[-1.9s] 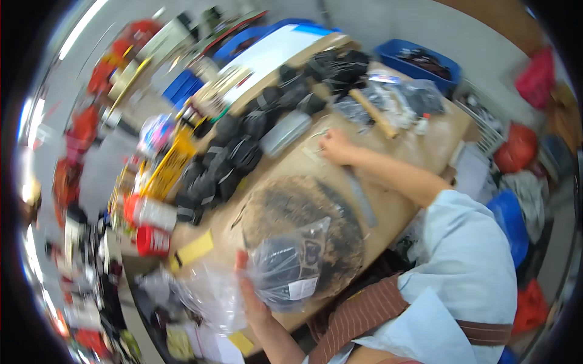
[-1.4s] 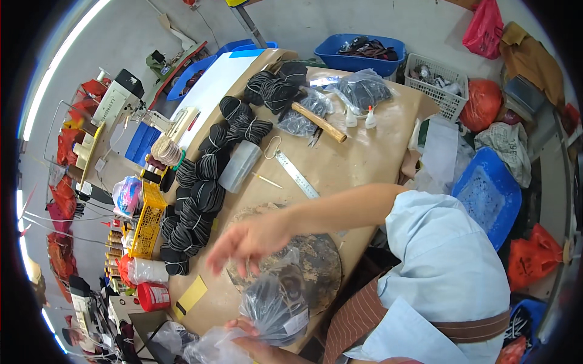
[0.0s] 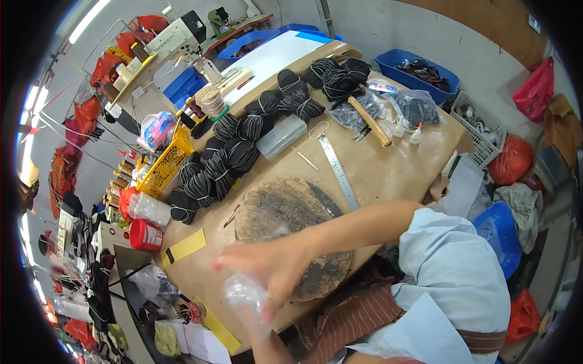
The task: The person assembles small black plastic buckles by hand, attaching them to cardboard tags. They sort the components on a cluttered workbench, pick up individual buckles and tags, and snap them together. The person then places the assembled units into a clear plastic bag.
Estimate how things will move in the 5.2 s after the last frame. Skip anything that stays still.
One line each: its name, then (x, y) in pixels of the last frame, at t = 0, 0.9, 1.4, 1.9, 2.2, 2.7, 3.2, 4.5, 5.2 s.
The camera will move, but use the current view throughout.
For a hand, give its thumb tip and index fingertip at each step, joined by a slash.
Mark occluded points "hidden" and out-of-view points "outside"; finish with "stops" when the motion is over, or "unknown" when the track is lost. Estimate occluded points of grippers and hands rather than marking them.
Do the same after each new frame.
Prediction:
small clear bag of dark parts with white label: (253, 291) (475, 247) (495, 118) hidden hidden hidden hidden hidden hidden
large clear bag of black buckles labelled 1034: (153, 285) (153, 285) (153, 285) (153, 285) (153, 285) (158, 286) (182, 267) (284, 241) (275, 233)
left hand: (237, 293)/(241, 284) (271, 243)/(274, 230) (241, 294)/(241, 287) (251, 313)/(245, 307) (210, 334)/(205, 330) (147, 281)/(148, 282) (136, 253)/(147, 246) (259, 272)/(245, 253) (231, 240)/(226, 235)
right hand: (259, 306)/(231, 281) (494, 221)/(494, 224) (533, 111)/(532, 108) unknown

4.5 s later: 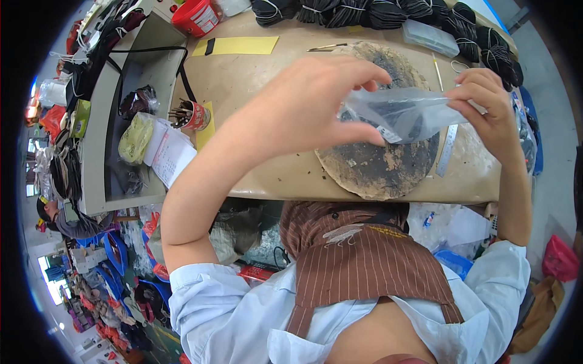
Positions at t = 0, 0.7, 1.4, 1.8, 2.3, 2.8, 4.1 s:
large clear bag of black buckles labelled 1034: (401, 115) (397, 99) (374, 121) (415, 163) (381, 156) (407, 191) (374, 131)
left hand: (373, 120)/(380, 86) (363, 59)/(357, 51) (353, 105)/(362, 93) (408, 143)/(392, 136) (375, 102)/(379, 107) (421, 195)/(423, 192) (394, 115)/(388, 92)
right hand: (457, 102)/(459, 94) (470, 92)/(467, 83) (405, 130)/(413, 130) (484, 132)/(478, 137) (388, 111)/(399, 89) (424, 192)/(433, 175) (441, 152)/(436, 154)

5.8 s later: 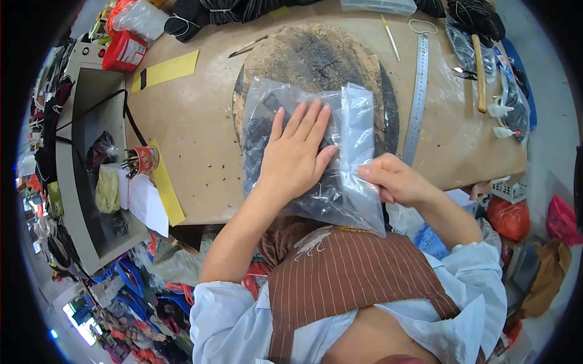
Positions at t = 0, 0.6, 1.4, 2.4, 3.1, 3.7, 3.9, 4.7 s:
large clear bag of black buckles labelled 1034: (314, 157) (324, 159) (324, 154) (345, 161) (322, 136) (332, 152) (346, 137) (448, 69)
left hand: (329, 147)/(327, 109) (338, 144)/(330, 104) (332, 103)/(320, 69) (325, 104)/(293, 82) (378, 140)/(385, 148) (434, 256)/(455, 219) (338, 217)/(316, 163) (353, 45)/(342, 12)
right hand: (361, 167)/(381, 190) (394, 114)/(368, 121) (413, 120)/(399, 126) (468, 152)/(466, 170) (440, 126)/(437, 149) (379, 141)/(361, 119) (358, 125)/(343, 103) (490, 102)/(487, 98)

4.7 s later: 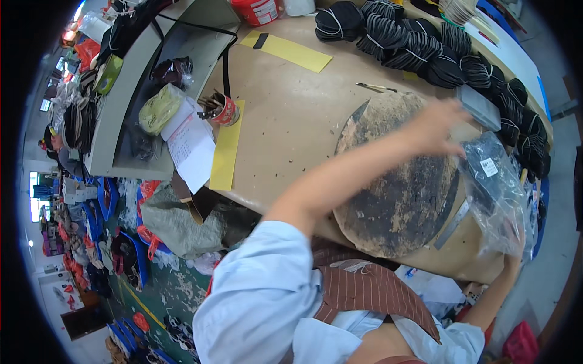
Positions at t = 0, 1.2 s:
large clear bag of black buckles labelled 1034: (494, 187) (499, 215)
small black rectangular tag: (261, 41) (411, 251)
left hand: (452, 139)/(460, 111) (401, 234)/(413, 226)
right hand: (511, 226)/(510, 221) (416, 271)/(420, 275)

